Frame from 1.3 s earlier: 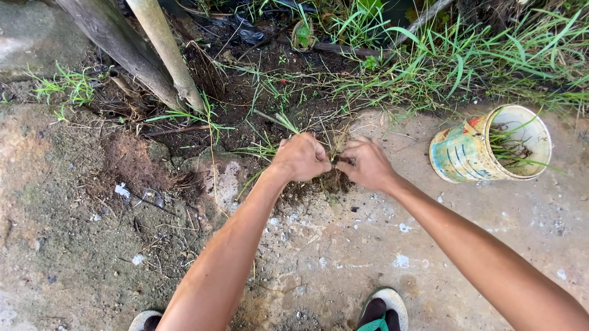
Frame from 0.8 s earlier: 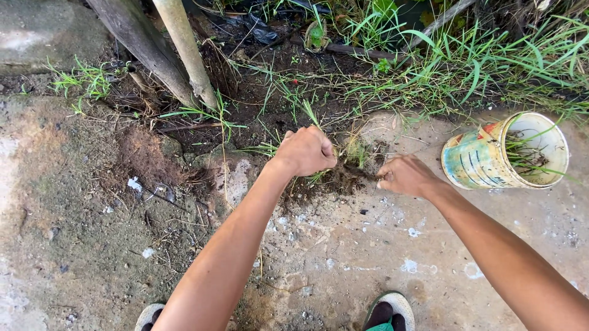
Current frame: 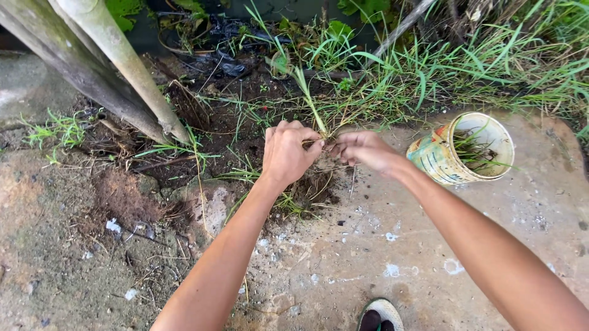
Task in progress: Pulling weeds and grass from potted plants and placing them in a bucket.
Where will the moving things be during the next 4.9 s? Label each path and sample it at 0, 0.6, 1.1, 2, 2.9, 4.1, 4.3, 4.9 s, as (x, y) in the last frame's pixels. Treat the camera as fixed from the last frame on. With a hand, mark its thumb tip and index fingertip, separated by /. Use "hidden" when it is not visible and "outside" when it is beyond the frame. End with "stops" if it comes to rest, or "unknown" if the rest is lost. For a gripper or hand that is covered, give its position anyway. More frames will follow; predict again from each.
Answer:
grass clump with long pale stem and roots: (326, 137) (362, 110) (343, 119) hidden hidden hidden hidden hidden
grass tuft with soil-covered roots: (287, 202) (287, 202) (287, 202) (287, 202) (282, 181) (298, 162) (302, 163) (307, 166)
left hand: (319, 146)/(316, 140) (349, 122)/(348, 114) (325, 133)/(329, 131) (298, 137)/(308, 131) (269, 182)/(263, 181) (288, 164)/(287, 163) stops
right hand: (342, 154)/(331, 143) (365, 113)/(364, 108) (345, 125)/(348, 120) (397, 121)/(401, 116) (298, 176)/(300, 178) (299, 175)/(301, 163) (312, 170)/(311, 169) (323, 175)/(322, 170)

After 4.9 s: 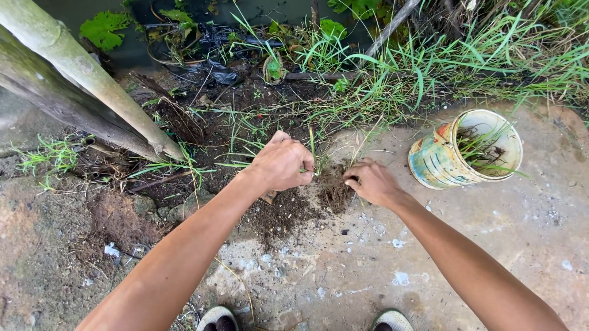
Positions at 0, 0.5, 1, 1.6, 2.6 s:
grass tuft with soil-covered roots: (327, 179) (330, 173) (328, 177) (319, 136) (420, 133)
left hand: (306, 176)/(305, 177) (317, 167)/(314, 168) (312, 170)/(311, 171) (306, 134)/(301, 135) (369, 123)/(370, 105)
right hand: (346, 184)/(345, 177) (337, 191)/(344, 176) (339, 189)/(342, 176) (358, 162)/(354, 160) (414, 123)/(419, 112)

